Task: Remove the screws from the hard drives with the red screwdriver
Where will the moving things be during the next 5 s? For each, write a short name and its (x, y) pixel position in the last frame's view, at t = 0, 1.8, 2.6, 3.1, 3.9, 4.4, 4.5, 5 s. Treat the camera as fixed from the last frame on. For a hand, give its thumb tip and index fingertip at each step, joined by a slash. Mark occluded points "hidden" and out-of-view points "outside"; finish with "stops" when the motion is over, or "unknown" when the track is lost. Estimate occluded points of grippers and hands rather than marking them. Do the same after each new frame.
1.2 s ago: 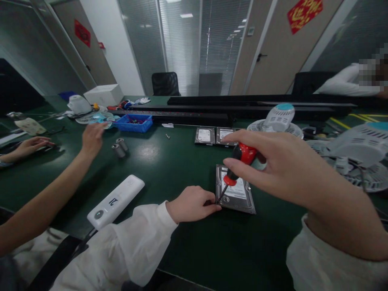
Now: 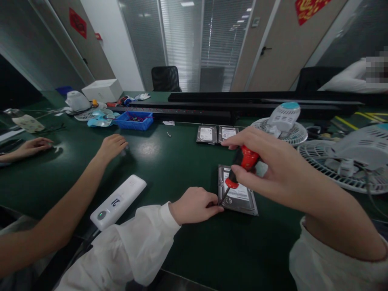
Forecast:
red and black screwdriver: (238, 171) (299, 207) (279, 223) stops
left hand: (223, 209)/(213, 211) (223, 210)/(214, 211) (221, 211)/(215, 207) (220, 211)/(221, 181) stops
right hand: (234, 164)/(222, 148) (291, 220)/(297, 215) (291, 182)/(290, 182) (257, 162)/(264, 160) (257, 163)/(264, 157) unknown

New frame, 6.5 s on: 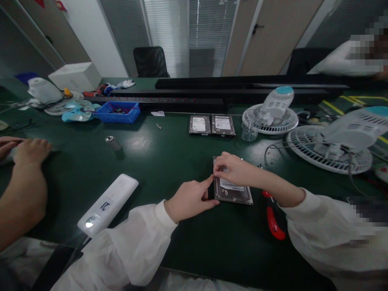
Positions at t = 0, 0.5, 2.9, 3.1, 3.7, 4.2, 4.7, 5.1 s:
red and black screwdriver: (272, 213) (272, 213) (264, 138) (249, 141) (241, 144) (235, 144) (229, 143) (232, 142)
right hand: (215, 174)/(216, 177) (215, 174)/(215, 177) (241, 142)/(275, 93) (238, 147)/(260, 110) (231, 147)/(245, 113) (228, 144)/(237, 118) (229, 128)/(232, 119) (233, 130)/(229, 117)

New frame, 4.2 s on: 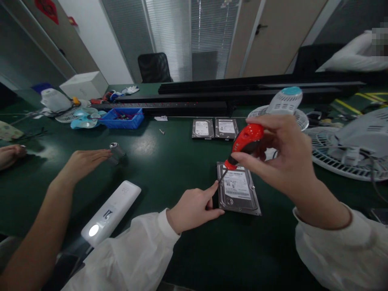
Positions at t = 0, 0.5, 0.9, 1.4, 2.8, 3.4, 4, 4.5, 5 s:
right hand: (231, 152)/(240, 125) (232, 136)/(235, 127) (236, 138)/(231, 124) (231, 136)/(224, 119) (235, 135)/(215, 119) (229, 143)/(219, 128) (236, 141)/(223, 115) (240, 138)/(222, 115) (231, 142)/(226, 126)

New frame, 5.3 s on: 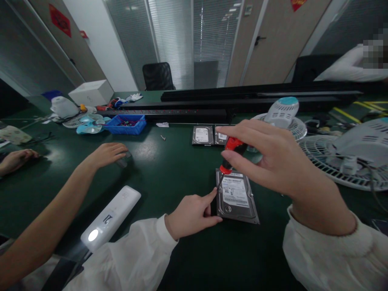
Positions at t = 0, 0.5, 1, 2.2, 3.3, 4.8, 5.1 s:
red and black screwdriver: (229, 158) (234, 159) (233, 160) (234, 164) (237, 166) (235, 165) (235, 163)
right hand: (228, 152)/(216, 132) (227, 150)/(217, 131) (226, 153)/(215, 123) (231, 153)/(220, 135) (233, 151)/(226, 143) (236, 160)/(224, 143) (233, 158)/(229, 142)

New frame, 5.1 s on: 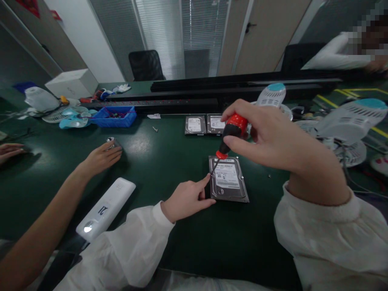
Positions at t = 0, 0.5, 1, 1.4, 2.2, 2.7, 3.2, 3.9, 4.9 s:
right hand: (224, 139)/(220, 125) (222, 134)/(218, 124) (226, 132)/(219, 122) (226, 135)/(219, 119) (230, 133)/(220, 119) (224, 133)/(223, 112) (222, 134)/(224, 128) (234, 136)/(226, 119) (222, 132)/(219, 121)

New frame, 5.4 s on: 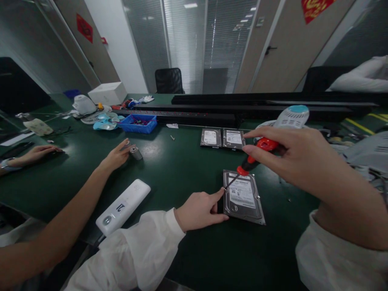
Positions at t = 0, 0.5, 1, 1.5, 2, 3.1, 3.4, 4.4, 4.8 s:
right hand: (245, 149)/(242, 138) (251, 150)/(241, 136) (250, 151)/(239, 132) (244, 155)/(242, 130) (249, 155)/(250, 145) (245, 148)/(241, 141) (247, 152)/(239, 138) (249, 151)/(237, 134) (249, 153)/(236, 134)

